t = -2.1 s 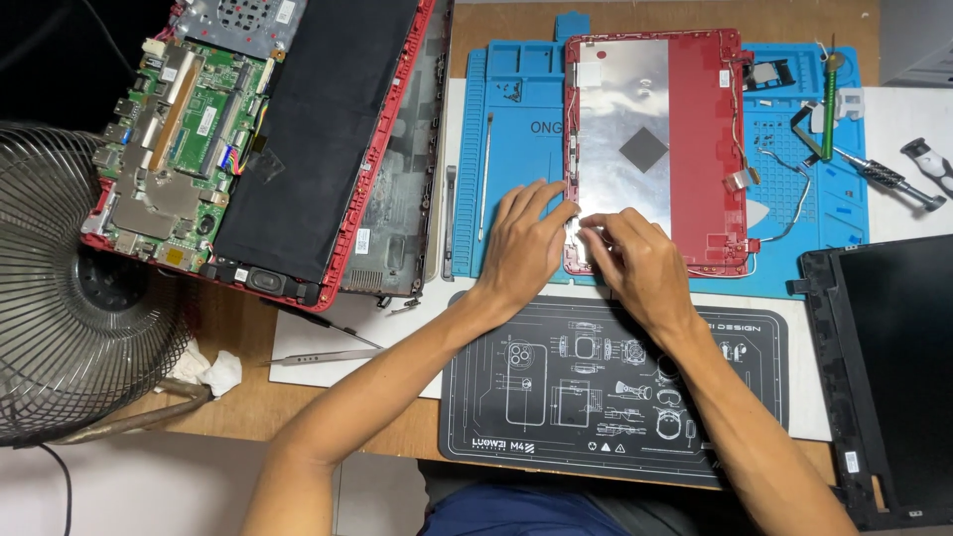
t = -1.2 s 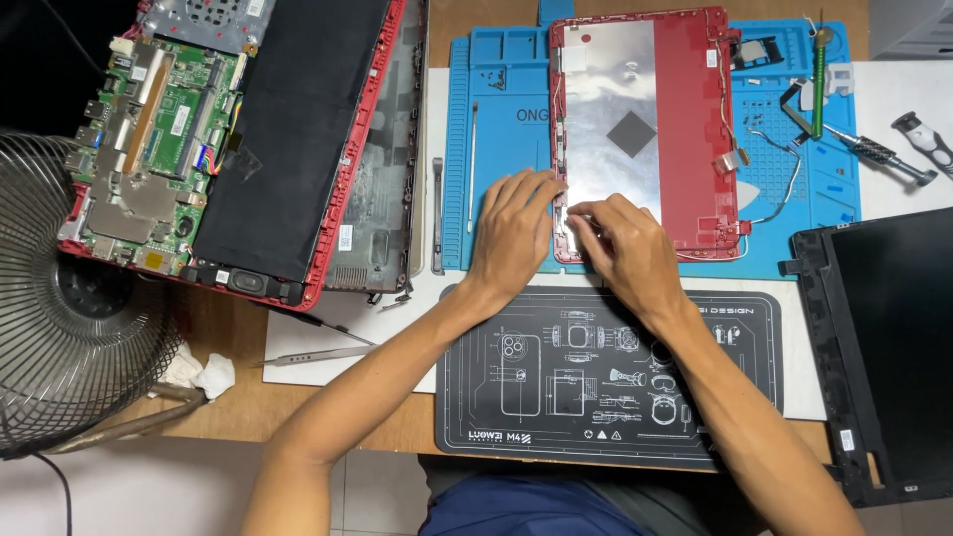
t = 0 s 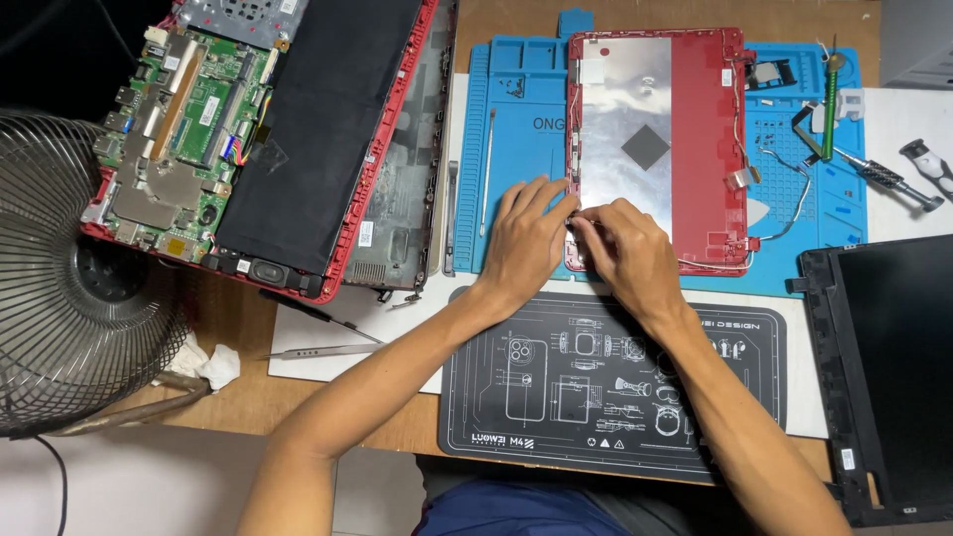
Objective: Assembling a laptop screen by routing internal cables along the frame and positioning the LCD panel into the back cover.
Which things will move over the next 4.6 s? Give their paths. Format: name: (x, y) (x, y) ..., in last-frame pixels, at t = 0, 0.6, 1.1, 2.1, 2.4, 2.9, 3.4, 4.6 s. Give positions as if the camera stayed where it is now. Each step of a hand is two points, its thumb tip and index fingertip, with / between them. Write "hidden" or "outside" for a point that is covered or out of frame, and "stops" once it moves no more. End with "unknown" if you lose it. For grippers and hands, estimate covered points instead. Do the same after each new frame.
thin white antenna cable: (576, 220) (578, 242) (580, 256) (583, 245) (586, 247) (590, 256) (586, 255) (579, 254)
left hand: (560, 217)/(579, 208) (559, 219)/(578, 208) (558, 220)/(578, 210) (552, 216)/(577, 204) (552, 222)/(579, 209) (554, 237)/(577, 226) (553, 242)/(575, 239) (549, 237)/(582, 237)
right hand: (575, 224)/(579, 224) (578, 241)/(586, 238) (577, 258)/(595, 261) (578, 252)/(586, 243) (579, 255)/(587, 244) (577, 262)/(581, 251) (583, 261)/(587, 256) (581, 262)/(578, 255)

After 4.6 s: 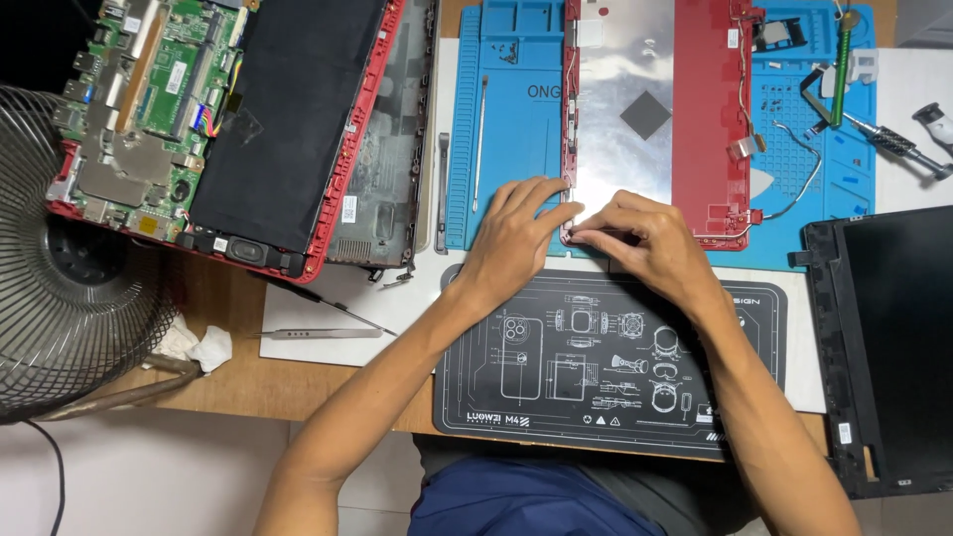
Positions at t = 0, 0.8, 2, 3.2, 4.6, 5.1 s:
left hand: (546, 214)/(579, 213) (547, 216)/(575, 214) (570, 241)/(573, 213) (569, 248)/(569, 212) (565, 246)/(566, 237) (567, 246)/(573, 237)

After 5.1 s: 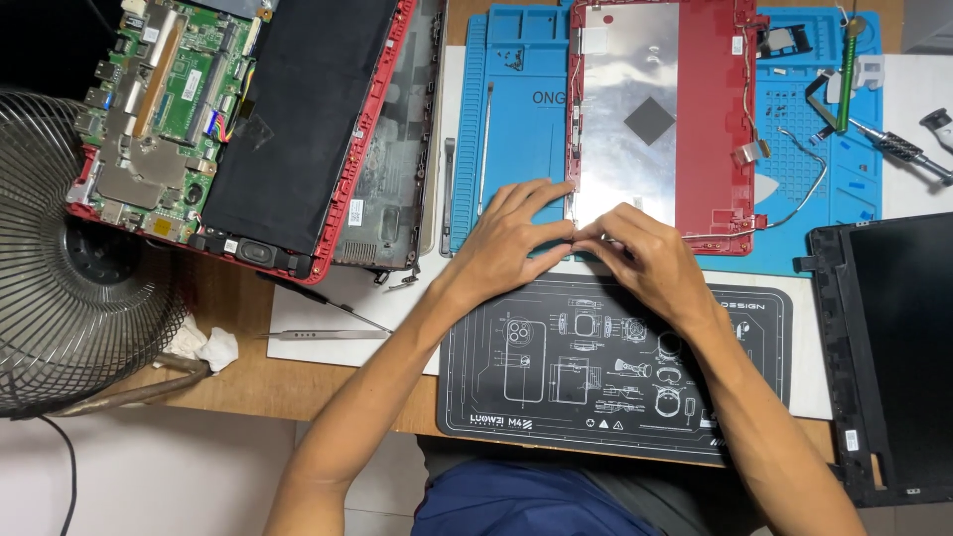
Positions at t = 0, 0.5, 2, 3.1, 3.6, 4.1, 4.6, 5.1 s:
thin white antenna cable: (579, 241) (604, 240) (578, 244) (576, 237) (577, 234) (575, 239) (580, 243) (584, 248)
right hand: (579, 246)/(581, 242) (618, 209)/(646, 232) (586, 251)/(588, 246) (580, 239)/(583, 236) (581, 234)/(584, 232) (583, 245)/(582, 244) (588, 253)/(591, 251) (595, 253)/(595, 249)

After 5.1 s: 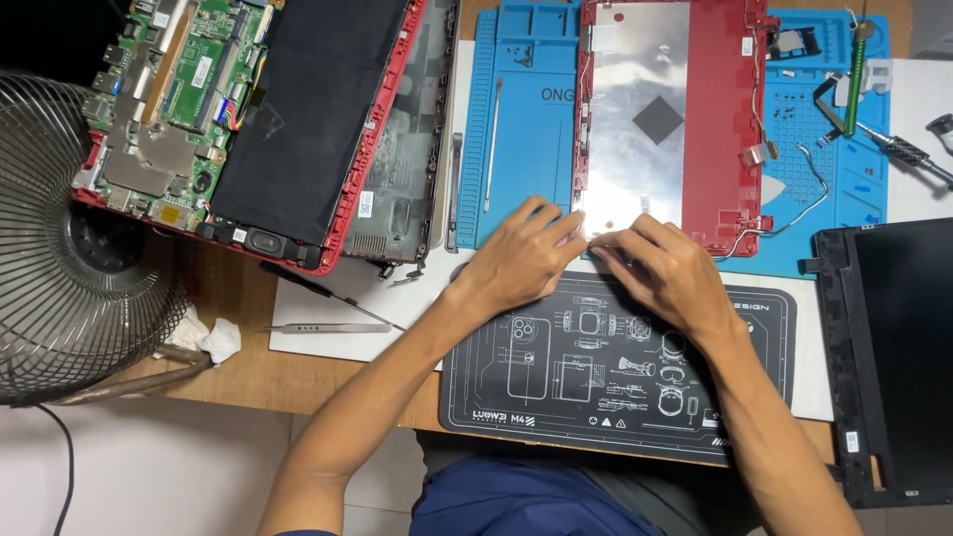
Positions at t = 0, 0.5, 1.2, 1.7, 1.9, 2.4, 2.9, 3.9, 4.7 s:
thin white antenna cable: (591, 246) (594, 241) (595, 242) (592, 243) (594, 241) (596, 241) (596, 240) (613, 247) (607, 241)
right hand: (602, 251)/(603, 247) (602, 246)/(603, 240) (604, 244)/(606, 242) (602, 245)/(605, 241) (605, 244)/(606, 239) (605, 241)/(607, 238) (603, 243)/(609, 241) (618, 253)/(628, 249) (613, 246)/(621, 245)

